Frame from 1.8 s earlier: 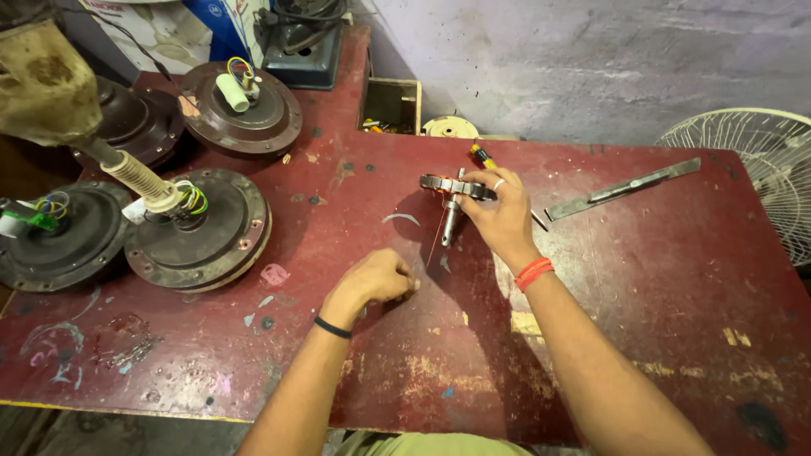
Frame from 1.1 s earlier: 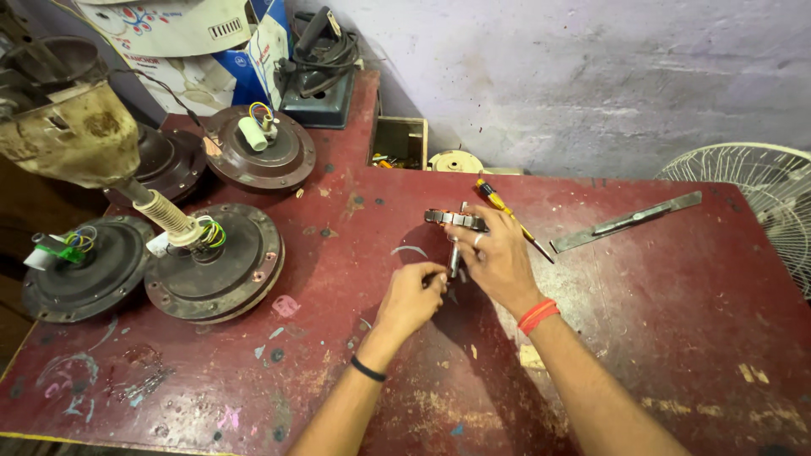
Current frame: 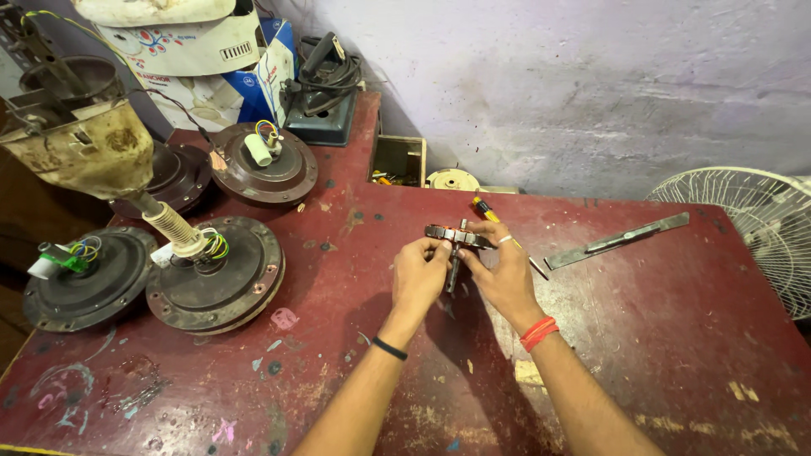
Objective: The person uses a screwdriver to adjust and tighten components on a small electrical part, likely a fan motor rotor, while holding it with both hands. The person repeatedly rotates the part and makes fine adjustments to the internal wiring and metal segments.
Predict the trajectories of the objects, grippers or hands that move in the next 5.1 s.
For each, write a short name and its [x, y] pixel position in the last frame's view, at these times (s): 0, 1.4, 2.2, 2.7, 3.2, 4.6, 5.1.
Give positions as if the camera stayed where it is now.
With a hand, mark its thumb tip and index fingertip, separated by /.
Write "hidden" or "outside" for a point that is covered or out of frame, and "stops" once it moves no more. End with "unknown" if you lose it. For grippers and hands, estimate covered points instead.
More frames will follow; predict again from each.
thin copper wire: [452, 251] hidden hidden [451, 249] [446, 273] [445, 274] [458, 253]
left hand: [445, 242]/[447, 249] [454, 236]/[457, 248] [455, 245]/[457, 257] [452, 254]/[453, 264] [434, 291]/[435, 299] [405, 336]/[384, 320] [457, 248]/[460, 256]

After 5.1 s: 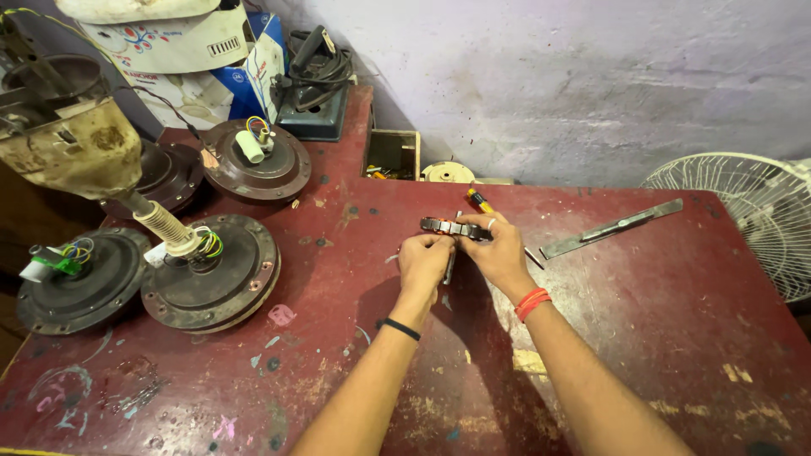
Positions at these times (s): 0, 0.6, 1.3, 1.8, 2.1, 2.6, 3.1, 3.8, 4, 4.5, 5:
thin copper wire: [451, 243] [428, 284] hidden hidden hidden [448, 315] [448, 315] [444, 297] [445, 287] [448, 264] [451, 243]
left hand: [449, 238]/[453, 246] [406, 337]/[410, 344] [448, 246]/[445, 209] [430, 239]/[452, 214] [448, 238]/[456, 217] [454, 237]/[450, 218] [452, 237]/[448, 221] [464, 235]/[457, 239] [454, 237]/[455, 241] [458, 239]/[457, 245] [458, 254]/[456, 267]
right hand: [462, 238]/[461, 218] [458, 240]/[459, 221] [461, 241]/[464, 218] [465, 247]/[463, 231] [459, 249]/[455, 240] [462, 259]/[462, 247] [470, 233]/[468, 225] [466, 213]/[469, 208] [471, 216]/[468, 209] [465, 239]/[461, 213] [466, 238]/[461, 218]

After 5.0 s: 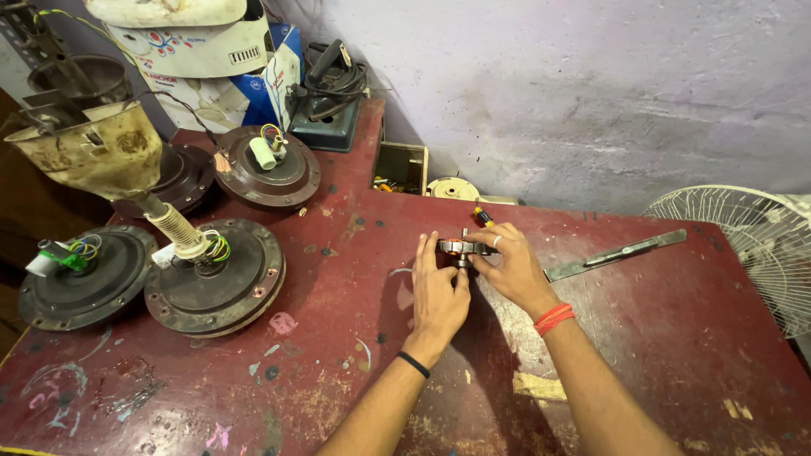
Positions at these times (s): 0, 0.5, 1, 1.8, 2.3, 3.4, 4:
yellow and black screwdriver: [485, 220] [485, 220] [485, 220] [485, 220] [485, 220] [514, 245] [541, 305]
thin copper wire: [457, 261] [458, 268] [447, 300] hidden hidden hidden hidden
left hand: [463, 272]/[460, 285] [461, 284]/[459, 292] [444, 345]/[436, 360] [454, 279]/[448, 241] [460, 272]/[459, 246] [462, 261]/[464, 242] [466, 261]/[466, 244]
right hand: [472, 257]/[468, 237] [474, 255]/[474, 239] [472, 256]/[470, 239] [468, 263]/[472, 242] [474, 267]/[481, 251] [535, 276]/[536, 266] [513, 281]/[525, 281]

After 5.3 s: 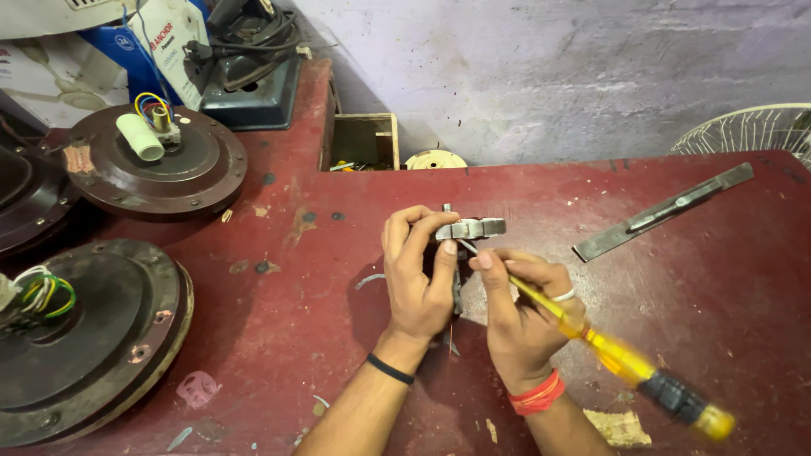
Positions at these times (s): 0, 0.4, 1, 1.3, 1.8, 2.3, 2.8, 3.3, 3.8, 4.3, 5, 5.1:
round metal fan stator with shaft: [461, 229] [450, 221] [432, 202] [434, 202] [438, 207] [440, 208] [444, 210] [445, 209] [451, 214] [463, 222] stops
yellow and black screwdriver: [573, 327] [538, 347] [485, 347] [493, 319] [513, 301] [498, 312] [500, 314] [503, 312] [508, 321] [566, 168] [495, 260] [495, 260]
thin copper wire: [452, 338] [452, 338] [452, 338] [452, 338] [452, 338] [452, 338] [452, 338] [452, 338] [452, 338] [452, 338] [452, 338] [453, 273]
left hand: [451, 242]/[450, 220] [432, 233]/[431, 213] [404, 215]/[402, 196] [409, 215]/[407, 196] [416, 218]/[413, 197] [418, 221]/[416, 201] [425, 223]/[422, 202] [426, 224]/[425, 205] [437, 228]/[431, 207] [460, 239]/[440, 206] [440, 245]/[446, 207] [434, 239]/[445, 208]
right hand: [488, 261]/[511, 266] [471, 265]/[485, 263] [436, 262]/[443, 253] [442, 244]/[449, 232] [451, 235]/[454, 227] [444, 238]/[448, 231] [447, 242]/[451, 233] [447, 241]/[451, 234] [462, 241]/[465, 235] [562, 186]/[566, 172] [488, 234]/[465, 219] [474, 249]/[454, 232]

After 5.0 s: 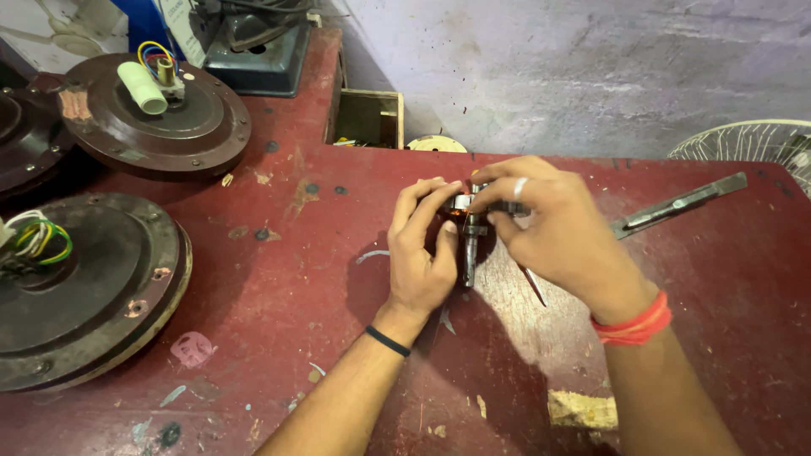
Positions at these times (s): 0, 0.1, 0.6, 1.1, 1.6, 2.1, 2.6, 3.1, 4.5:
thin copper wire: [459, 251] [459, 253] [453, 361] [463, 341] [461, 343] [457, 342] [454, 384] [454, 351] [468, 340]
left hand: [447, 225]/[457, 187] [442, 219]/[456, 187] [481, 224]/[471, 195] [478, 222]/[468, 193] [478, 222]/[470, 193] [466, 233]/[461, 219] [482, 232]/[478, 239] [456, 210]/[453, 218] [469, 213]/[464, 223]
right hand: [497, 217]/[476, 200] [482, 231]/[464, 212] [493, 272]/[480, 248] [500, 221]/[492, 208] [511, 197]/[504, 186] [501, 194]/[502, 185] [503, 196]/[503, 186] [478, 223]/[479, 187] [482, 214]/[477, 182]

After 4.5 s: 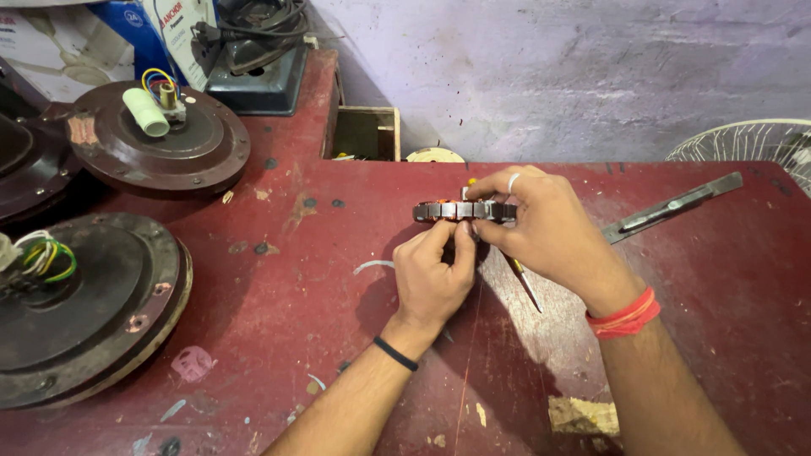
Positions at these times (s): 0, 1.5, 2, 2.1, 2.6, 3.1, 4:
thin copper wire: [470, 348] [465, 229] [464, 235] [461, 231] [460, 238] [468, 355] [476, 337]
left hand: [466, 223]/[463, 233] [475, 233]/[460, 252] [467, 236]/[459, 253] [460, 234]/[456, 253] [446, 230]/[447, 228] [477, 223]/[461, 194] [469, 234]/[462, 229]
right hand: [480, 223]/[474, 192] [483, 225]/[481, 193] [483, 225]/[484, 195] [486, 229]/[482, 201] [478, 245]/[467, 233] [501, 273]/[490, 257] [500, 187]/[488, 174]

